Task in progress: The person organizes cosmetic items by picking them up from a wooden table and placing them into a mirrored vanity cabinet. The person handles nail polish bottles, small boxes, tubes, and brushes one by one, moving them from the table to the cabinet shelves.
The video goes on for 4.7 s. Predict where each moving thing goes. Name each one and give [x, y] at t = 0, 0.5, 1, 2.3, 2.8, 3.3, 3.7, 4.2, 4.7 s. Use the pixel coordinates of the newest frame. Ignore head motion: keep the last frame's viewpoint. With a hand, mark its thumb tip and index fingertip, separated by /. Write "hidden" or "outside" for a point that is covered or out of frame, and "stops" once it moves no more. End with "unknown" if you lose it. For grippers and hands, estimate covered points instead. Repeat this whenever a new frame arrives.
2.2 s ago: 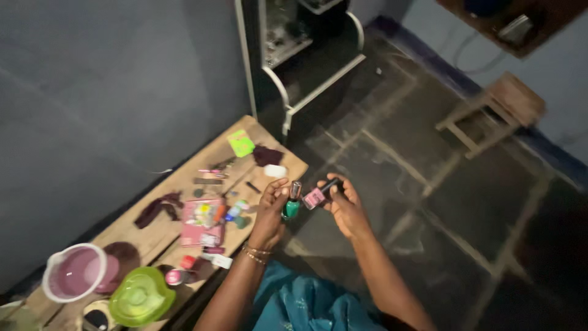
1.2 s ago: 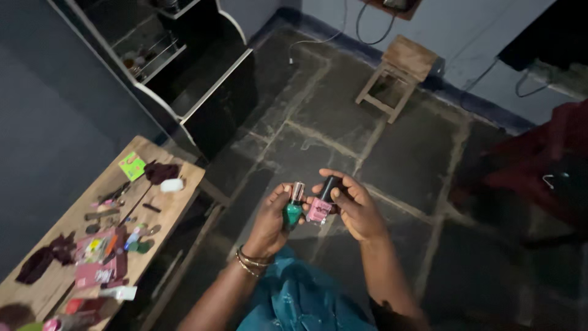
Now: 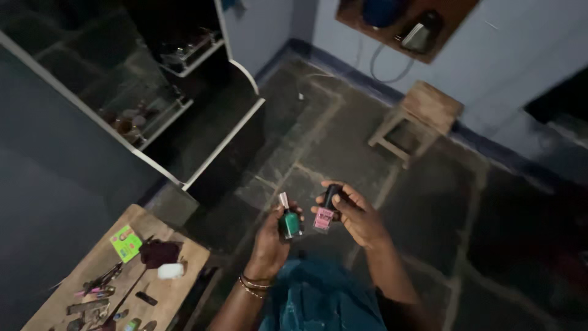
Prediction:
green nail polish bottle: [290, 219] [263, 137] [248, 75] hidden hidden outside hidden hidden hidden
pink nail polish bottle with black cap: [326, 211] [279, 119] [264, 68] hidden hidden outside hidden hidden hidden
left hand: [279, 205]/[294, 203] [268, 138]/[268, 131] [258, 82]/[253, 77] outside outside [178, 33]/[171, 36] [181, 143]/[182, 145] [185, 257]/[186, 257] [161, 322]/[163, 323]
right hand: [335, 197]/[325, 184] [284, 109]/[279, 103] [264, 70]/[264, 57] outside outside [179, 39]/[174, 36] [181, 119]/[178, 123] [179, 239]/[177, 241] [145, 299]/[145, 300]

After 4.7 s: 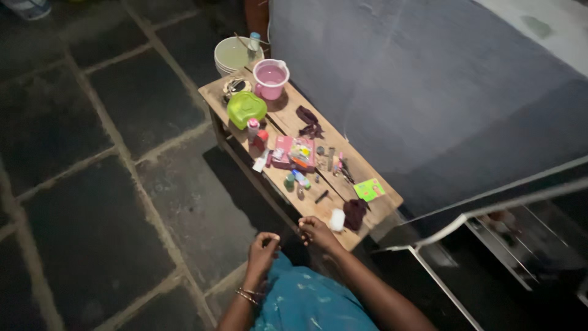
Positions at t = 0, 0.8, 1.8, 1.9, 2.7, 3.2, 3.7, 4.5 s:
small green jar: [289, 183] [289, 183] [272, 176] [270, 175] [261, 155] [270, 306] outside outside
clear bottle with pink cap: [300, 191] [300, 191] [281, 192] [284, 186] [260, 193] outside outside outside
left hand: [278, 238]/[277, 237] [261, 188]/[255, 186] [264, 187]/[274, 185] [265, 177]/[276, 172] [255, 149]/[278, 148] [274, 294]/[297, 306] outside outside
right hand: [300, 224]/[299, 222] [273, 197]/[279, 193] [279, 189]/[282, 185] [283, 182]/[287, 180] [271, 196]/[273, 189] outside outside outside

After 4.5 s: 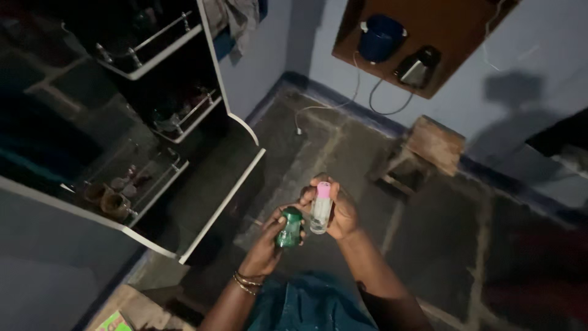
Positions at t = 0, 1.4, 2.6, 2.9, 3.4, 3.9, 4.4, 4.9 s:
small green jar: [289, 227] [106, 1] [98, 10] [97, 12] [97, 12] [97, 12] hidden hidden
clear bottle with pink cap: [321, 208] outside outside outside outside outside hidden hidden
left hand: [285, 216]/[298, 208] [121, 11]/outside [116, 38]/[122, 47] [126, 47]/[115, 37] [192, 172]/[200, 171] [187, 278]/[194, 273] outside outside
right hand: [338, 186]/[314, 183] outside [139, 18]/outside [155, 44]/[149, 34] [202, 161]/[197, 158] [196, 269]/[193, 270] outside outside

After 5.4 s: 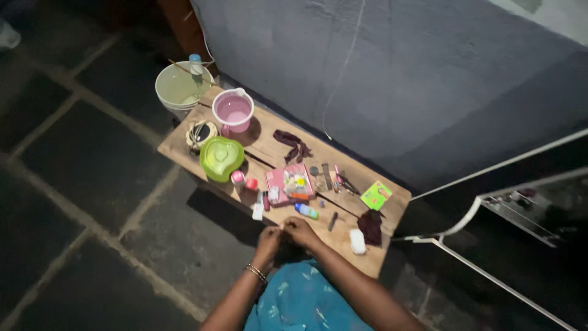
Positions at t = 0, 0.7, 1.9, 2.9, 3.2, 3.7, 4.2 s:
pink and white patterned packet: [274, 194] [274, 194] [262, 181] [257, 189] [253, 196] [252, 192] [283, 210]
small clear packet with pink label: hidden hidden hidden hidden [257, 215] [259, 211] [289, 231]
thin bangle: hidden hidden [279, 172] [278, 181] [275, 194] hidden hidden
left hand: [282, 226]/[283, 231] [271, 213]/[267, 205] [264, 196]/[258, 185] [261, 199]/[262, 198] [260, 206]/[260, 203] [260, 203]/[262, 201] [290, 217]/[293, 216]
right hand: [280, 225]/[280, 226] [276, 211]/[279, 213] [269, 201]/[274, 191] [274, 193]/[275, 188] [272, 204]/[272, 201] [277, 203]/[279, 197] [288, 234]/[288, 234]

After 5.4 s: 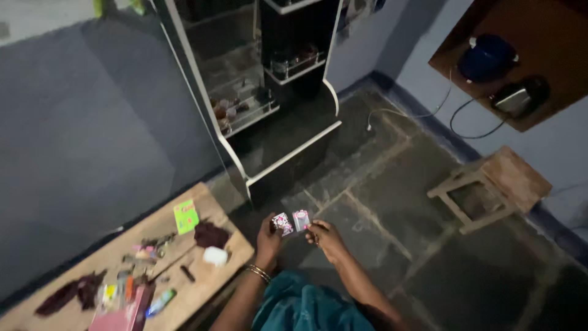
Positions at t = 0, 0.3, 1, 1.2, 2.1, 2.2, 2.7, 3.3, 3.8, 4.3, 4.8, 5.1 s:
pink and white patterned packet: [282, 223] [278, 192] [246, 136] [242, 122] [246, 98] [244, 99] [245, 104] [243, 99] stops
small clear packet with pink label: [301, 220] [295, 184] [262, 131] [257, 120] [255, 100] [253, 100] [252, 94] [253, 94] [253, 94] [253, 94] [253, 94] hidden
left hand: [281, 230]/[274, 215] [278, 198]/[269, 186] [247, 148]/[237, 146] [240, 130]/[234, 127] [245, 104]/[236, 101] [245, 104]/[238, 102] [254, 117]/[251, 114] [247, 175]/[250, 176] [252, 189]/[238, 185] [235, 193]/[231, 194] [231, 205]/[231, 208] [248, 227]/[247, 229]
right hand: [310, 225]/[307, 226] [303, 190]/[301, 191] [269, 135]/[270, 133] [261, 123]/[263, 122] [252, 102]/[257, 100] [251, 102]/[256, 102] [247, 99]/[249, 90] [219, 124]/[213, 122] [217, 125]/[210, 123] [241, 152]/[239, 149] [244, 189]/[243, 187] [252, 201]/[252, 200]

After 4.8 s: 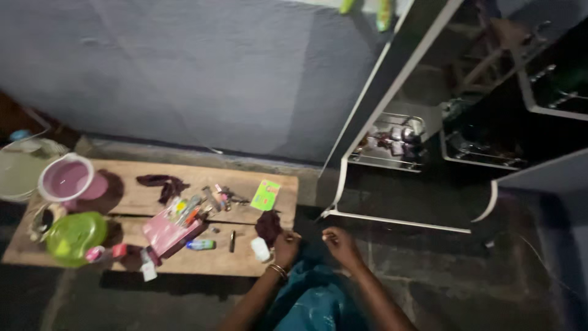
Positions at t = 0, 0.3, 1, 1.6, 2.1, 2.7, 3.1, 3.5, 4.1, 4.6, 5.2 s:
white tube: [148, 267] [148, 267] [148, 267] [148, 267] [148, 267] [148, 267] [154, 269] [132, 277] [123, 289] [99, 300] [138, 314]
mauve cosmetic bottle with dark cap: [154, 257] [154, 257] [154, 257] [154, 257] [154, 257] [154, 257] [156, 252] [137, 267] [123, 289] [99, 305] [133, 311]
small red box: [122, 251] [122, 251] [122, 251] [122, 251] [122, 251] [122, 251] [122, 251] [122, 251] [123, 244] [142, 270] outside
left hand: [301, 234]/[299, 234] [296, 266]/[294, 266] [261, 323]/[260, 322] outside outside [164, 276]/[157, 273] [173, 272]/[162, 271] [150, 288]/[151, 278] [142, 286]/[148, 293] [120, 299]/[128, 308] [149, 303]/[161, 309]
right hand: [323, 236]/[324, 231] [320, 254]/[321, 251] [296, 302]/[295, 298] [192, 314]/[193, 312] [160, 318]/[163, 314] [173, 268]/[163, 252] [173, 265]/[166, 252] [153, 277]/[151, 254] [135, 256]/[134, 237] [148, 275]/[156, 257] outside

